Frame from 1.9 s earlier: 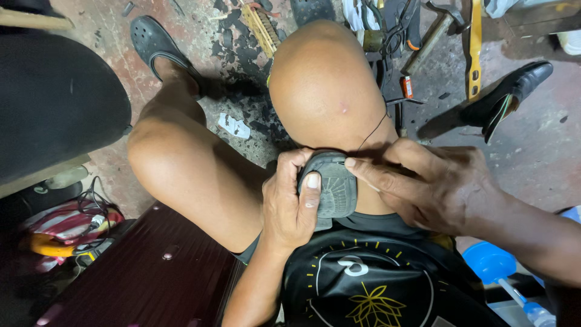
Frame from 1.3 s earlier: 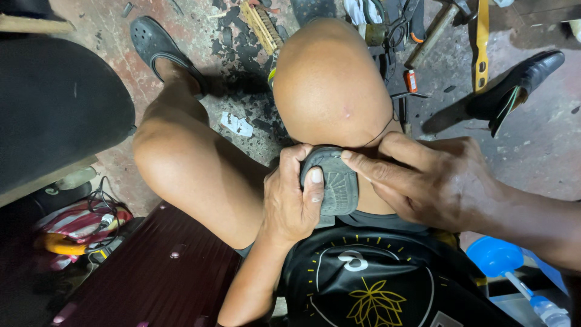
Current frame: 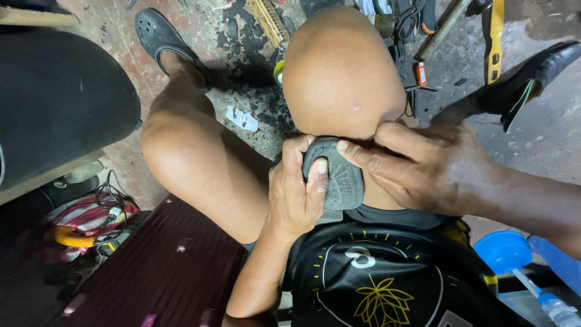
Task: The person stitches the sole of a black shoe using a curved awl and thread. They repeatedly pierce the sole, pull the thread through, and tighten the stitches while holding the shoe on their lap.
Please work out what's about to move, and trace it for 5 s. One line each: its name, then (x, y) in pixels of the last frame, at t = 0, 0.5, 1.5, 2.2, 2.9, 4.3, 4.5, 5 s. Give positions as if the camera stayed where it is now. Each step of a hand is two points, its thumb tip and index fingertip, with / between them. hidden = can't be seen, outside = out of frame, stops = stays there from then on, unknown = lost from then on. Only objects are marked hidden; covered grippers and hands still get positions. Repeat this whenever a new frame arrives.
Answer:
black leather loafer: (337, 177) (339, 176) (342, 178) (341, 176) (337, 180) (338, 179) (338, 179) (310, 190)
wooden-handled stitching awl: (377, 147) (376, 145) (382, 150) (377, 143) (390, 158) (376, 147) (409, 141) (436, 92)
left hand: (322, 158)/(314, 140) (323, 159)/(317, 139) (329, 162)/(321, 140) (327, 156)/(320, 138) (320, 159)/(319, 144) (326, 161)/(320, 145) (324, 162)/(320, 147) (298, 176)/(300, 146)
right hand: (373, 164)/(345, 147) (385, 167)/(346, 148) (391, 168)/(353, 147) (388, 166)/(346, 145) (372, 159)/(350, 136) (355, 165)/(345, 146) (391, 145)/(378, 125) (443, 107)/(446, 73)

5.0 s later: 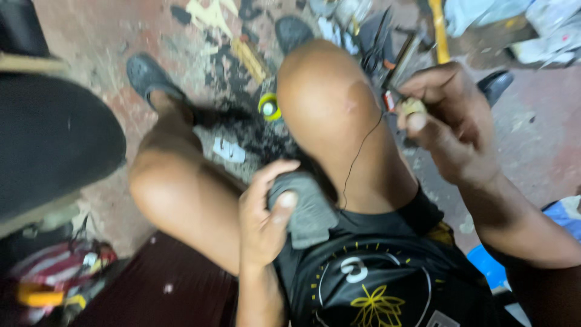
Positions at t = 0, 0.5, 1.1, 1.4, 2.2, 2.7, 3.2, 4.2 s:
black leather loafer: (304, 207) (274, 213) (283, 229) (280, 239) (293, 200) (299, 193) (293, 190) (275, 184)
wooden-handled stitching awl: (407, 106) (370, 5) hidden hidden hidden (456, 56) (335, 163) (314, 165)
left hand: (292, 193)/(291, 166) (230, 193)/(257, 173) (257, 223)/(273, 202) (260, 233)/(273, 212) (288, 199)/(291, 178) (300, 183)/(293, 149) (288, 177)/(283, 148) (217, 204)/(258, 147)
right hand: (415, 117)/(412, 90) outside outside outside (357, 25)/(368, 41) (466, 18)/(446, 27) (345, 171)/(331, 172) (318, 175)/(316, 181)

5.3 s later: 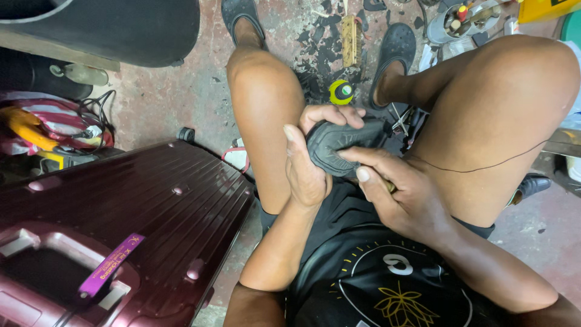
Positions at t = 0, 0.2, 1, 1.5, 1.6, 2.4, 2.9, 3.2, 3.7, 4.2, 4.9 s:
black leather loafer: (343, 144) (339, 145) (351, 137) (363, 105) (367, 105) (355, 113) (344, 115) (344, 111) (404, 125) (335, 145) (325, 143)
wooden-handled stitching awl: (383, 182) (379, 183) (408, 198) (419, 194) (418, 198) (430, 206) (435, 203) (435, 198) (450, 200) (456, 205) (459, 190)
left hand: (281, 128)/(340, 124) (278, 133)/(346, 128) (323, 151)/(375, 127) (397, 175)/(414, 133) (408, 175)/(419, 140) (434, 184)/(413, 170) (402, 208)/(442, 162) (412, 204)/(450, 158) (400, 188)/(383, 140) (297, 154)/(302, 161) (298, 146)/(310, 136)
right hand: (361, 173)/(347, 156) (356, 173)/(342, 155) (386, 184)/(373, 163) (430, 209)/(417, 175) (429, 210)/(414, 176) (422, 211)/(417, 188) (422, 207)/(419, 185) (424, 203)/(416, 186) (440, 203)/(434, 190) (449, 210)/(442, 195) (471, 197)/(449, 176)

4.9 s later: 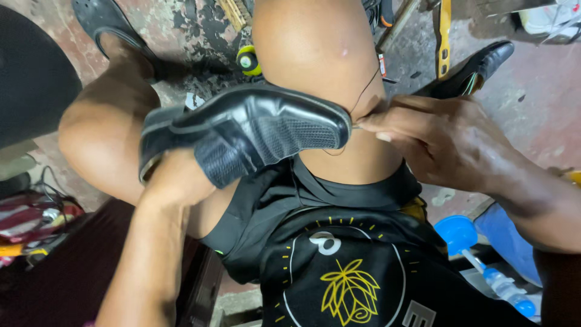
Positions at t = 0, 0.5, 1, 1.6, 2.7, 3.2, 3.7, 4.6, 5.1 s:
black leather loafer: (250, 130) (256, 138) (267, 135) (281, 116) (346, 74) (346, 74) (291, 112) (290, 122) (286, 130)
wooden-handled stitching awl: (381, 131) (383, 139) (394, 141) (432, 104) (499, 78) (463, 89) (418, 119) (411, 120) (413, 132)
black thread: (366, 89) (366, 89) (366, 89) hidden (287, 154) (211, 199) (349, 153) (352, 152) (345, 155)
left hand: (225, 147)/(233, 129) (241, 137)/(251, 124) (251, 136)/(262, 127) (250, 169)/(252, 156) (287, 160)/(288, 157) (230, 173)/(239, 162) (257, 143)/(271, 128) (266, 138)/(278, 132) (267, 141)/(278, 138)
right hand: (398, 131)/(365, 121) (403, 139)/(369, 125) (387, 142)/(391, 127) (411, 112)/(421, 94) (475, 73)/(490, 68) (434, 88)/(445, 85) (394, 120)/(407, 110) (398, 134)/(405, 108) (396, 138)/(410, 114)

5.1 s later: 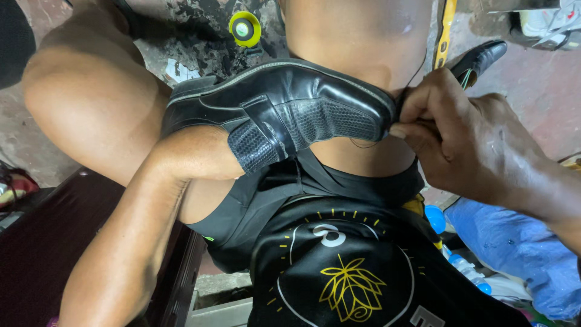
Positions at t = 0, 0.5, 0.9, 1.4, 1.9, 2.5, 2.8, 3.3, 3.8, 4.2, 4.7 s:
black leather loafer: (283, 111) (280, 108) (278, 105) (277, 107) (283, 105) (283, 108) (292, 102) stops
wooden-handled stitching awl: (419, 124) (421, 119) (415, 119) (413, 124) (425, 122) (428, 111) (448, 99) (470, 88) (470, 86) (457, 92) (452, 97)
black thread: (363, 146) (364, 145) (364, 141) (363, 144) (372, 140) (362, 141) (192, 182) (176, 193) (202, 173) (217, 193) (370, 134)
left hand: (263, 121)/(274, 119) (257, 122)/(266, 122) (257, 119)/(264, 122) (257, 118)/(261, 123) (253, 122)/(257, 130) (223, 154)/(224, 151) (139, 197)/(145, 204) (232, 162)/(214, 166) (197, 231)/(190, 223) (148, 241)/(166, 233) (244, 149)/(251, 140)
right hand: (401, 129)/(419, 106) (400, 127)/(421, 103) (397, 122)/(419, 97) (393, 126)/(415, 99) (402, 123)/(430, 107) (411, 115)/(423, 102) (428, 104)/(435, 93) (446, 93)/(459, 81) (450, 87)/(458, 77) (435, 96)/(443, 84) (424, 98)/(436, 82)

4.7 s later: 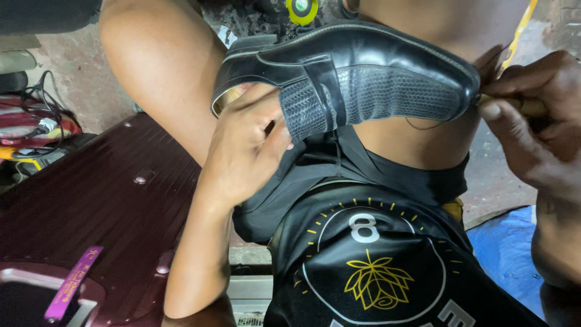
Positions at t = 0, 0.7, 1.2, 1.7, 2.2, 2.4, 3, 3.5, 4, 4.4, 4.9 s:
black leather loafer: (350, 77) (342, 80) (340, 78) (341, 80) (344, 84) (342, 81) (335, 77) (346, 76) (327, 88) (303, 98) (292, 97)
wooden-handled stitching awl: (516, 105) (502, 122) (499, 114) (500, 125) (494, 137) (492, 119) (473, 114) (480, 123) (473, 125) (431, 122) (458, 112)
black thread: (422, 127) (412, 134) (410, 136) (411, 139) (418, 142) (413, 137) (407, 131) (415, 135) (390, 141) (374, 144) (362, 145)
left hand: (288, 122)/(297, 114) (311, 109)/(316, 106) (315, 102)/(320, 103) (313, 112)/(318, 112) (314, 113)/(319, 111) (312, 108)/(318, 107) (310, 107)/(316, 105) (308, 111)/(314, 108) (281, 133)/(287, 129) (271, 128)/(274, 122) (247, 132)/(250, 126)
right hand: (484, 102)/(501, 87) (472, 114)/(488, 108) (470, 116)/(476, 108) (463, 121)/(474, 111) (475, 128)/(485, 125) (467, 121)/(478, 114) (457, 118)/(468, 113) (461, 122)/(482, 115) (463, 127)/(474, 121) (423, 133)/(438, 114) (413, 140)/(486, 117)

